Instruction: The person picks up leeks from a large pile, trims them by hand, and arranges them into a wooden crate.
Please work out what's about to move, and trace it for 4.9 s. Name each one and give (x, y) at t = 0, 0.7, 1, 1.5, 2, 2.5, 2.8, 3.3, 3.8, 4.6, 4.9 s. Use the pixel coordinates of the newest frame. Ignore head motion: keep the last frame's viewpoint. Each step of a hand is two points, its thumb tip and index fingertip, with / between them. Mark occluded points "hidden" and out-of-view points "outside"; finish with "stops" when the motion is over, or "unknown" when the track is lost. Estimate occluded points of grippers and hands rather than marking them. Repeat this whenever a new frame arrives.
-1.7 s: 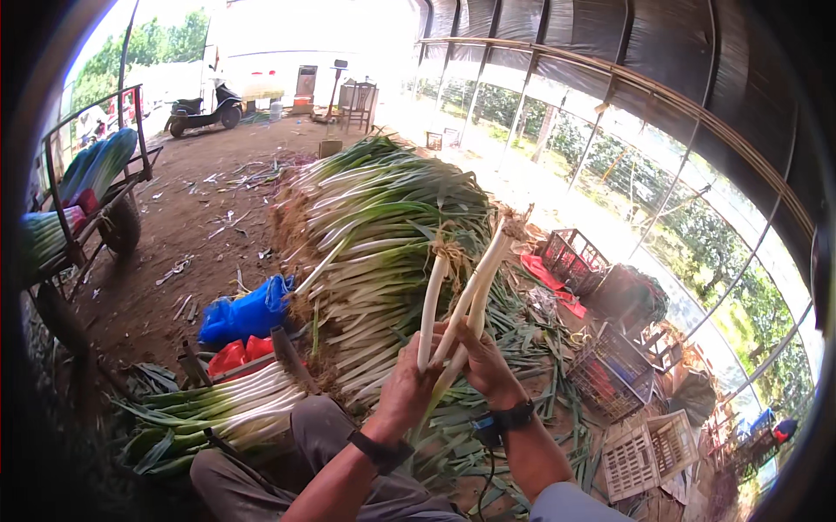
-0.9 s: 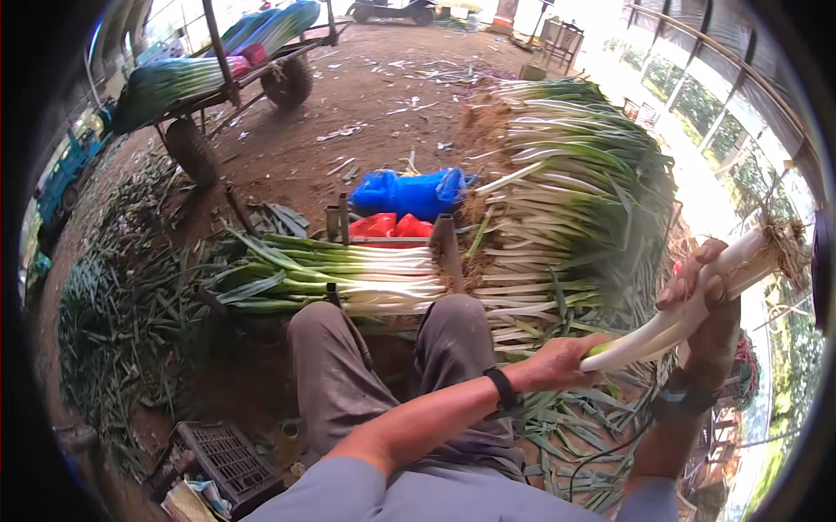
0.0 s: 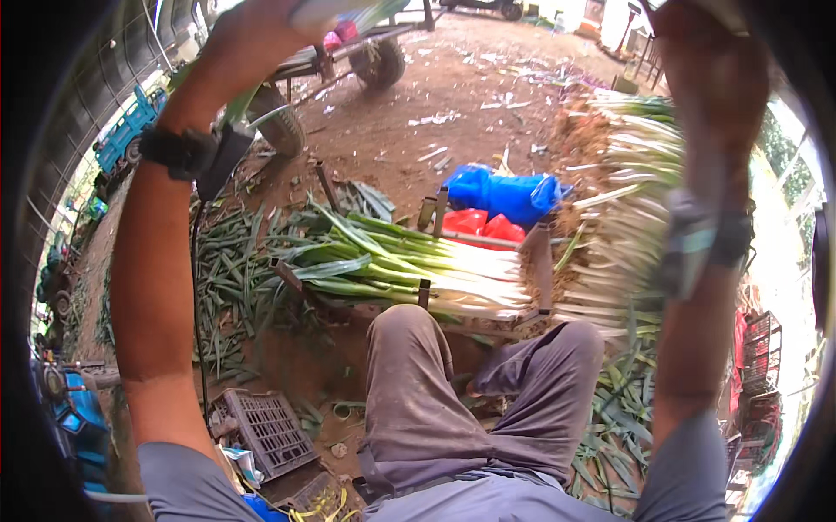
bunch of leeks: (327, 10) (416, 251) (418, 263) (429, 275) (430, 274) (422, 278) (422, 278) hidden hidden hidden hidden
bunch of leeks: hidden hidden hidden hidden hidden hidden hidden hidden (598, 361) (605, 354) (630, 360)
left hand: (322, 28)/outside (394, 250)/(398, 247) (404, 273)/(402, 261) (419, 281)/(408, 269) (418, 283)/(407, 271) (421, 300)/(409, 276) (421, 300)/(409, 278) (418, 303)/(411, 272) (414, 304)/(409, 272) (400, 305)/(399, 272) (407, 303)/(404, 270)

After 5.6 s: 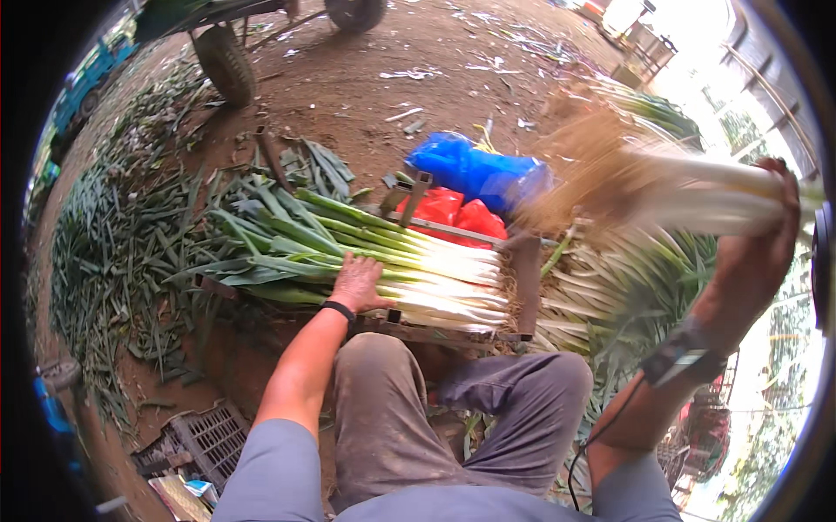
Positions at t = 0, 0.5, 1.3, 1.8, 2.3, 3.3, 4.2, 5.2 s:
bunch of leeks: (738, 198) (366, 251) (378, 259) (394, 256) (404, 273) (415, 271) hidden hidden
bunch of leeks: hidden hidden hidden hidden hidden hidden (545, 377) (579, 402)
left hand: (390, 305)/(376, 267) (395, 305)/(381, 266) (398, 287)/(383, 266) (404, 273)/(399, 246) (402, 289)/(382, 268) (406, 280)/(395, 260) (387, 287)/(379, 259) (379, 284)/(373, 255)
right hand: (772, 189)/(766, 163) (421, 262)/(405, 245) (446, 288)/(443, 267) (448, 293)/(445, 271) (442, 296)/(451, 281) (472, 287)/(470, 286) (549, 371)/(543, 374) (591, 394)/(585, 391)

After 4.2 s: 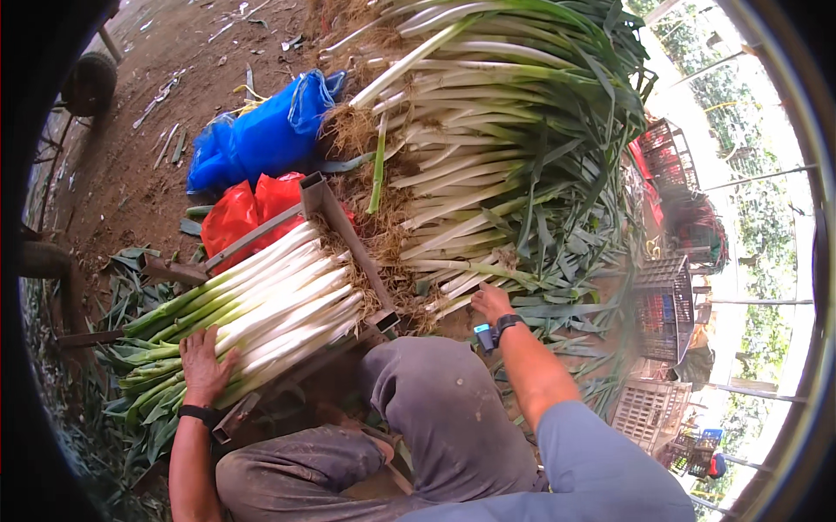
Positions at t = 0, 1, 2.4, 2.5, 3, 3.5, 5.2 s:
bunch of leeks: (481, 287) (533, 304) (571, 381) (577, 389) (623, 423) (676, 421) hidden
left hand: (237, 351)/(213, 328) (231, 353)/(208, 329) (596, 375)/(593, 344) (598, 387)/(596, 356) (610, 429)/(614, 413) (617, 427)/(624, 401) unknown
right hand: (480, 280)/(477, 284) (541, 288)/(533, 286) (607, 396)/(566, 392) (628, 404)/(602, 375) (645, 423)/(632, 398) (760, 414)/(750, 369) unknown

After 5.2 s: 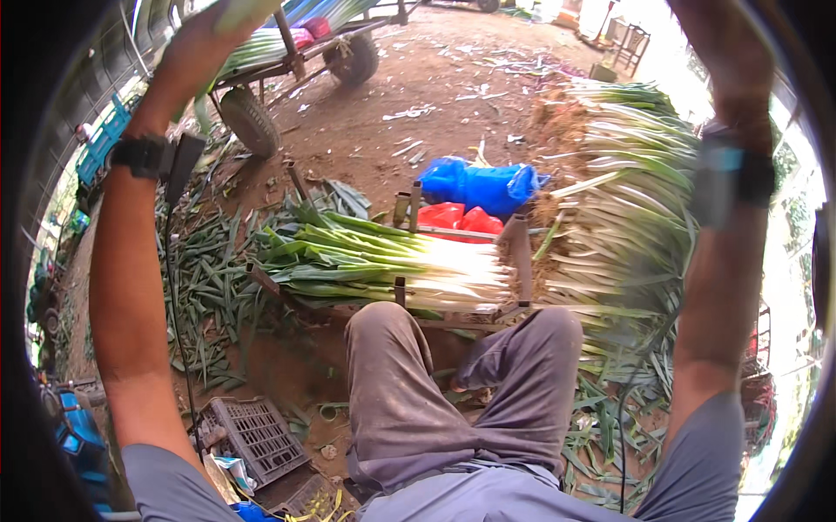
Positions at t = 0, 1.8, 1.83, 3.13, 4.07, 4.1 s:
bunch of leeks: (248, 13) (399, 265) (402, 267) (386, 262) hidden hidden
left hand: (230, 35)/(229, 13) (404, 286)/(389, 263) (408, 285)/(393, 263) (340, 243)/(325, 243) (389, 283)/(384, 253) (388, 282)/(383, 253)
right hand: outside (466, 277)/(466, 276) (467, 277)/(467, 276) (453, 274)/(450, 273) (602, 284)/(594, 288) (598, 302)/(591, 306)

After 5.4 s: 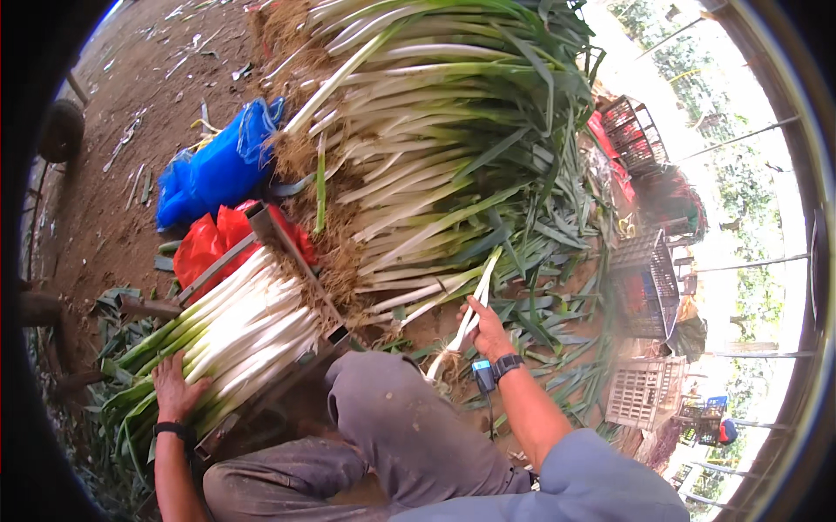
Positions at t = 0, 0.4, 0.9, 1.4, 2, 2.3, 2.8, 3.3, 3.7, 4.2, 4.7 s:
bunch of leeks with bushy roots: (470, 311) (446, 307) (457, 313) (440, 286) (425, 295) (432, 292) (439, 294) (430, 283) (452, 287) (482, 242) (403, 290)
left hand: (207, 383)/(180, 352) (207, 384)/(182, 351) (206, 385)/(183, 352) (205, 385)/(182, 353) (202, 387)/(179, 354) (203, 388)/(180, 355) (199, 392)/(176, 358) (204, 388)/(180, 355) (206, 384)/(181, 353) (219, 372)/(213, 351) (497, 348)/(482, 324)
right hand: (473, 294)/(470, 295) (439, 288)/(439, 301) (454, 299)/(458, 301) (441, 291)/(443, 274) (449, 287)/(452, 296) (440, 282)/(440, 301) (445, 277)/(432, 283) (432, 264)/(428, 278) (474, 264)/(466, 267) (533, 240)/(516, 237) (476, 305)/(425, 299)

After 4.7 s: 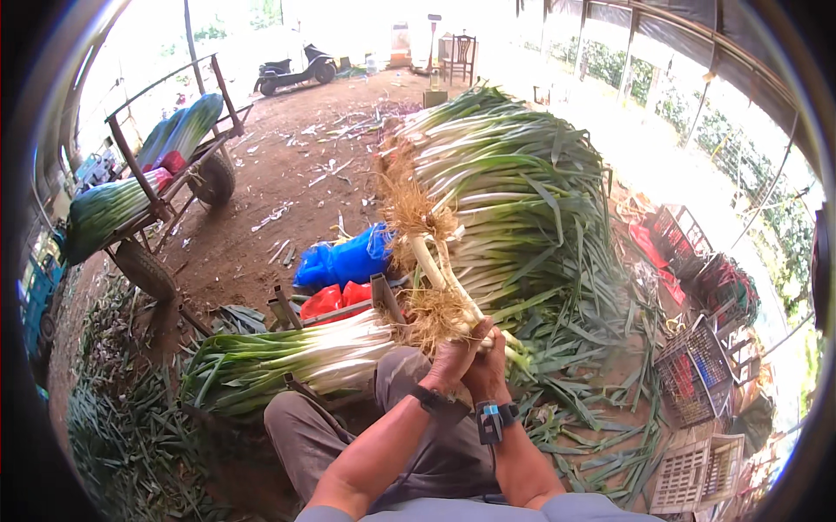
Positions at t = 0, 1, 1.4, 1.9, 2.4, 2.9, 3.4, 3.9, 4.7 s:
bunch of leeks with bushy roots: (455, 298) (497, 324) (502, 324) (520, 317) (511, 310) (524, 307) (519, 328) (526, 329) (530, 320)
left hand: (493, 323)/(490, 319) (500, 343)/(500, 334) (495, 329)/(495, 322) (496, 309)/(494, 297) (519, 276)/(521, 274) (535, 297)/(531, 281) (530, 298)/(547, 282) (530, 318)/(529, 291) (543, 278)/(510, 214)
right hand: (497, 325)/(469, 320) (487, 240)/(476, 256) (512, 233)/(496, 243) (578, 220)/(556, 222) (535, 273)/(523, 261) (546, 281)/(535, 257) (524, 298)/(516, 276) (526, 300)/(522, 282) (537, 296)/(534, 268)

